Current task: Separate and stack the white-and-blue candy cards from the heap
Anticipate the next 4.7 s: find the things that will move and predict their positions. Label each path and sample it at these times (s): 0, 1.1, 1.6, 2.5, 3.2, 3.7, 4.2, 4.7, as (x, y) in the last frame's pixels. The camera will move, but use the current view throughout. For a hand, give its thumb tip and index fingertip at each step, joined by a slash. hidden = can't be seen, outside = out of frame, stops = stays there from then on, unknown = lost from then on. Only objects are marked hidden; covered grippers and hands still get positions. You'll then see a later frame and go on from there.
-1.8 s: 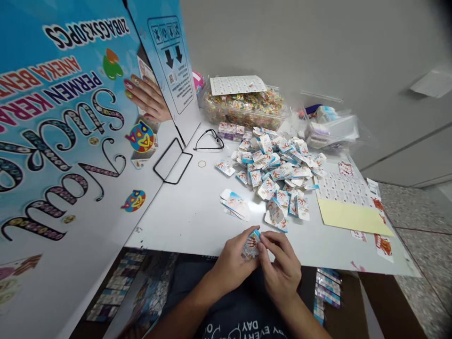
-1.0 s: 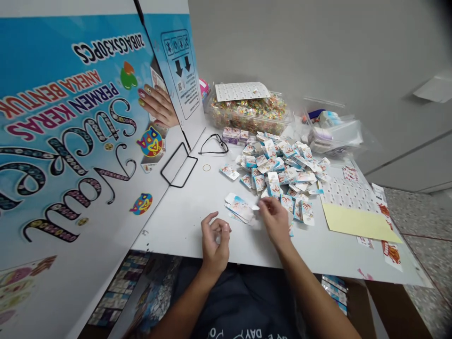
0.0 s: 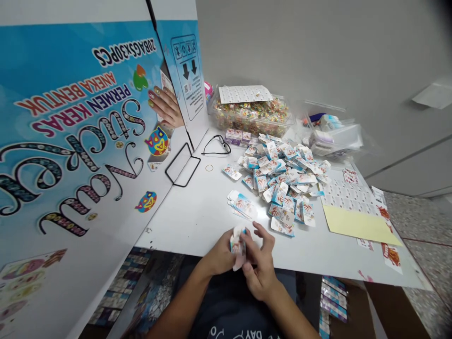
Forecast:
white-and-blue candy card: (242, 203) (242, 203) (242, 203) (242, 203) (242, 203) (240, 201) (246, 223) (247, 222)
left hand: (247, 259)/(248, 242) (222, 218)/(250, 229) (223, 219)/(249, 235) (226, 221)/(254, 234) (231, 219)/(250, 229) (229, 215)/(247, 227) (243, 226)/(246, 214) (239, 217)/(246, 213)
right hand: (244, 259)/(242, 235) (239, 239)/(233, 237) (241, 238)/(236, 234) (248, 246)/(238, 238) (280, 201)/(275, 200) (240, 210)/(242, 208) (246, 233)/(248, 220) (244, 233)/(247, 218)

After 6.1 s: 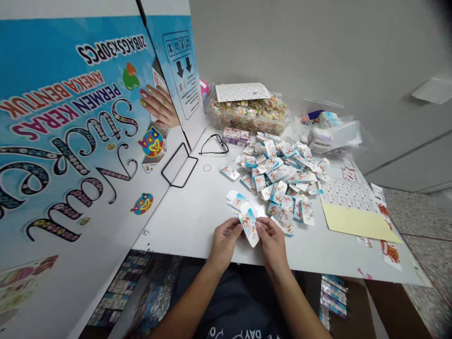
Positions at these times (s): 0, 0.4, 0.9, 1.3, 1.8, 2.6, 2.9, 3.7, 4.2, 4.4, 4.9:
white-and-blue candy card: (249, 227) (247, 229) (248, 229) (248, 229) (250, 230) (250, 228) (237, 237) (243, 244) (240, 244) (242, 244) (244, 246)
left hand: (243, 225)/(246, 219) (242, 225)/(244, 222) (244, 232)/(245, 222) (248, 235)/(246, 224) (248, 234)/(247, 224) (243, 227)/(234, 216) (225, 225)/(253, 227) (243, 228)/(250, 239) (241, 231)/(248, 232) (232, 222)/(246, 229) (231, 224)/(253, 231)
right hand: (256, 223)/(255, 220) (251, 224)/(250, 222) (251, 224)/(250, 223) (252, 224)/(251, 222) (253, 223)/(251, 223) (256, 227)/(254, 224) (244, 237)/(241, 248) (249, 240)/(247, 231) (242, 242)/(237, 234) (248, 239)/(245, 226) (250, 233)/(245, 234)

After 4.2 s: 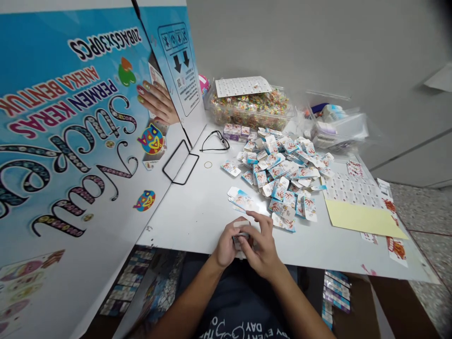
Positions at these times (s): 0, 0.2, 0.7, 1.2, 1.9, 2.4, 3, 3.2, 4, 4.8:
white-and-blue candy card: (241, 240) (242, 239) (245, 241) (251, 240) hidden hidden hidden hidden hidden hidden
white-and-blue candy card: (242, 199) (242, 199) (242, 199) (242, 199) (239, 231) (240, 226) (244, 229) (242, 230) (251, 233) (248, 234)
left hand: (242, 227)/(249, 228) (233, 218)/(247, 225) (232, 220)/(255, 227) (235, 219)/(257, 227) (209, 224)/(226, 217) (248, 223)/(247, 215) (257, 229)/(245, 225) (250, 231)/(245, 223) (248, 234)/(249, 224) (257, 237)/(253, 226)
right hand: (243, 237)/(238, 230) (249, 235)/(246, 222) (251, 229)/(246, 230) (256, 231)/(258, 226) (241, 238)/(245, 229) (250, 246)/(245, 240) (252, 249)/(250, 232) (243, 242)/(244, 222) (248, 239)/(243, 236) (261, 240)/(247, 237)

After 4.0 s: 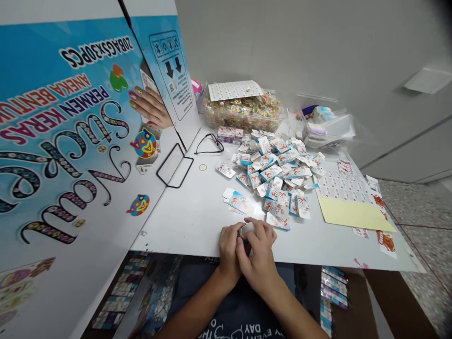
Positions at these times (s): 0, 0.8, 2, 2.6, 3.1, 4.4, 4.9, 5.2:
white-and-blue candy card: (246, 233) (243, 234) (238, 238) (238, 240) hidden hidden hidden hidden
white-and-blue candy card: (237, 200) (237, 200) (237, 200) (237, 200) (237, 200) (240, 239) (241, 243) (246, 246)
left hand: (244, 234)/(244, 224) (252, 236)/(247, 226) (230, 220)/(243, 229) (229, 220)/(247, 223) (213, 219)/(239, 217) (249, 241)/(247, 243) (241, 236)/(252, 236) (252, 240)/(261, 236)
right hand: (243, 239)/(238, 236) (256, 239)/(241, 237) (242, 230)/(237, 225) (239, 241)/(228, 240) (269, 205)/(272, 194) (240, 250)/(238, 230) (243, 246)/(239, 227) (252, 249)/(251, 245)

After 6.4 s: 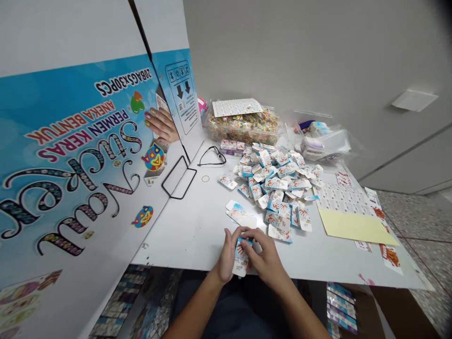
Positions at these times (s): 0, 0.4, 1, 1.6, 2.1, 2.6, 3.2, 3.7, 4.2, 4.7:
white-and-blue candy card: (241, 257) (240, 261) (245, 194) stops
white-and-blue candy card: (241, 213) (241, 213) (241, 213) (243, 226) (238, 243) (240, 266) (241, 260) stops
left hand: (227, 228)/(251, 229) (229, 229)/(254, 229) (224, 226)/(247, 231) (221, 235)/(236, 241) (236, 233)/(248, 233) (232, 250)/(248, 247) (241, 238)/(248, 233) (227, 230)/(253, 234) (227, 233)/(254, 231) (228, 233)/(256, 231)
right hand: (245, 242)/(240, 240) (246, 254)/(240, 250) (250, 226)/(248, 223) (242, 234)/(245, 220) (243, 258)/(242, 252) (245, 259)/(242, 251) (246, 255)/(241, 253) (244, 254)/(235, 249) (244, 244)/(245, 248) (245, 255)/(243, 254)

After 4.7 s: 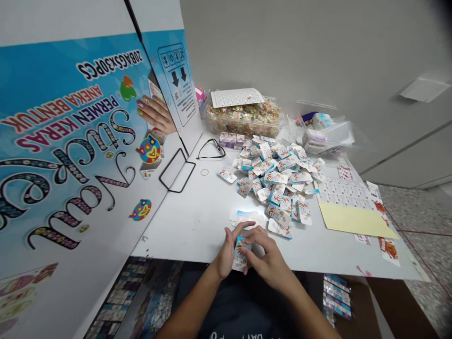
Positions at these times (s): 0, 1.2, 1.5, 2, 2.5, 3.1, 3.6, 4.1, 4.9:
white-and-blue candy card: (247, 217) (243, 218) (242, 218) (241, 249) (247, 242) (240, 249) (239, 250) stops
left hand: (227, 226)/(255, 224) (213, 228)/(224, 224) (217, 228)/(224, 224) (236, 232)/(257, 240) (244, 233)/(252, 244) (239, 232)/(246, 248) (233, 223)/(248, 243) (235, 237)/(241, 237) (227, 219)/(255, 222)
right hand: (244, 248)/(242, 247) (243, 226)/(243, 218) (239, 222)/(247, 211) (245, 247)/(243, 235) (251, 246)/(249, 231) (242, 249)/(236, 236) (245, 242)/(238, 236) (242, 248)/(237, 247) (240, 241)/(236, 245)

